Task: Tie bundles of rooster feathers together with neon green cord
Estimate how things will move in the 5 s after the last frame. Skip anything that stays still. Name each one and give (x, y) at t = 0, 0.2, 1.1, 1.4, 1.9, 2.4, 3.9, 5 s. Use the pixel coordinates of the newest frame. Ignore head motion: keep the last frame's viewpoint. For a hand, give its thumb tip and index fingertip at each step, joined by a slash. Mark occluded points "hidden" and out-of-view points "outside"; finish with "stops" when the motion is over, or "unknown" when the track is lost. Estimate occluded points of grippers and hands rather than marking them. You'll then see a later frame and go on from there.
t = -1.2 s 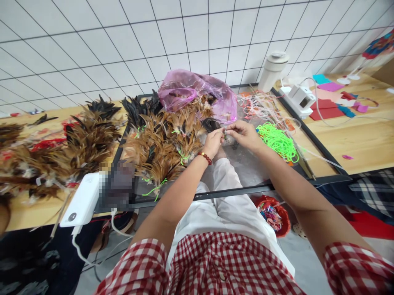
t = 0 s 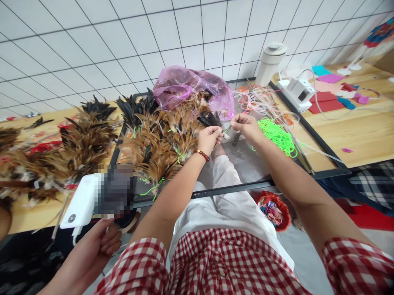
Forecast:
bundle of black rooster feathers: (211, 120) (212, 122) (219, 119) (219, 118) (219, 120) (221, 121) (215, 119) (213, 122)
right hand: (225, 124)/(232, 125) (223, 130)/(228, 130) (225, 132)/(225, 134) (228, 133)/(224, 129) (222, 133)/(218, 130) (229, 131)/(227, 132) (228, 133)/(227, 134) (229, 136)/(231, 136)

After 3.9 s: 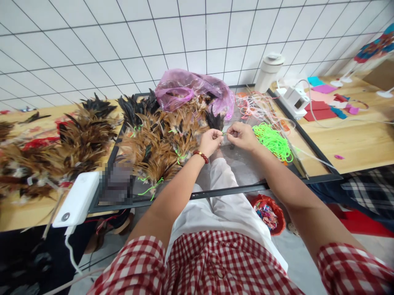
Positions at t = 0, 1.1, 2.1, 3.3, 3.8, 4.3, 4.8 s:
left hand: (226, 138)/(221, 136) (223, 137)/(221, 137) (218, 138)/(220, 137) (218, 140)/(223, 140) (218, 140)/(222, 139) (218, 139)/(221, 136) (218, 136)/(220, 135)
right hand: (228, 136)/(227, 137) (228, 139)/(230, 139) (222, 137)/(220, 139) (222, 139)/(221, 140) (225, 139)/(223, 140) (222, 135)/(223, 136) (219, 135)/(223, 135)

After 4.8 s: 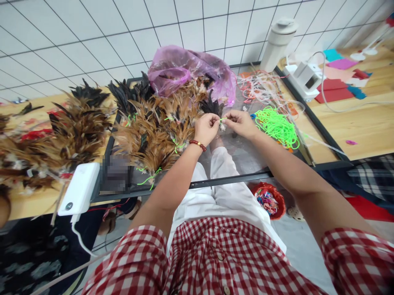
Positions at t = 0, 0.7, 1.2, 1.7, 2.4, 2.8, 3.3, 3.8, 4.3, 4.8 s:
left hand: (218, 122)/(219, 121) (218, 121)/(219, 122) (221, 120)/(219, 120) (218, 122)/(216, 121) (220, 116)/(219, 117) (221, 117)/(217, 119) (219, 126)/(220, 128) (221, 133)/(223, 136) stops
right hand: (219, 121)/(223, 121) (225, 121)/(218, 116) (221, 121)/(222, 118) (222, 122)/(222, 119) (221, 119)/(221, 121) (218, 123)/(222, 124) (228, 117)/(229, 118) (224, 123)/(223, 122) (231, 116)/(228, 115) (232, 127)/(232, 127)

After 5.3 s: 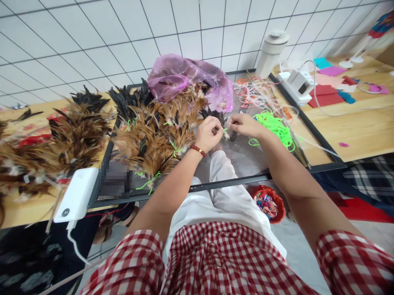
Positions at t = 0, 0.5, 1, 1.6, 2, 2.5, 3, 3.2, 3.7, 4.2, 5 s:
left hand: (221, 130)/(220, 132) (223, 124)/(218, 126) (226, 126)/(221, 128) (225, 129)/(219, 129) (226, 132)/(218, 130) (231, 130)/(220, 130) (225, 130)/(218, 129) (224, 132)/(219, 131) (226, 138)/(222, 133) (221, 134)/(221, 129) (220, 134)/(223, 132)
right hand: (230, 128)/(230, 129) (226, 126)/(229, 127) (222, 125)/(224, 124) (226, 129)/(229, 128) (227, 135)/(231, 134) (224, 127)/(226, 127) (226, 129)/(227, 128) (226, 133)/(228, 132) (229, 137)/(232, 136) (223, 132)/(222, 130) (223, 133)/(224, 133)

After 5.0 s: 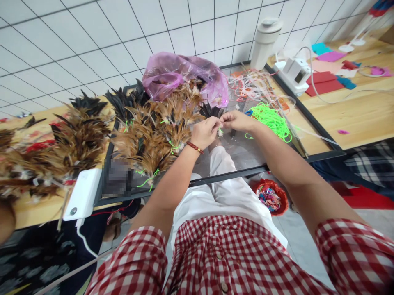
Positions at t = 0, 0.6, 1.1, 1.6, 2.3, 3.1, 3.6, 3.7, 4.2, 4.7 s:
bundle of black rooster feathers: (212, 112) (213, 113) (214, 114) (222, 78) (202, 103) (197, 111) (227, 89) (222, 87) (196, 93) (162, 70)
left hand: (217, 129)/(219, 127) (216, 134)/(217, 132) (208, 129)/(213, 120) (212, 119)/(212, 115) unknown
right hand: (219, 128)/(220, 128) (221, 126)/(221, 126) (218, 129)/(225, 128) (222, 107)/(231, 110) (215, 125)/(219, 125) (213, 131)/(215, 131) (224, 113)/(227, 117) (217, 109)/(225, 115) (207, 120)/(203, 117) (212, 127)/(209, 127)

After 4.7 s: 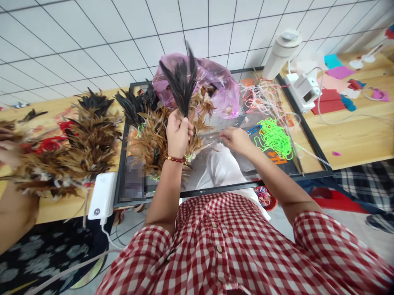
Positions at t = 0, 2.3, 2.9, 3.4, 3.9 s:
bundle of black rooster feathers: (183, 87) (196, 130) (195, 128) (192, 128) (190, 128)
handful of brown rooster feathers: hidden (206, 85) (224, 114) (227, 124) (227, 124)
left hand: (190, 116)/(186, 110) (200, 150)/(200, 141) (200, 148)/(199, 139) (197, 149)/(195, 139) (197, 148)/(195, 140)
right hand: (222, 137)/(218, 136) (201, 71)/(202, 72) (228, 114)/(222, 107) (205, 86)/(205, 82) (206, 75)/(206, 74)

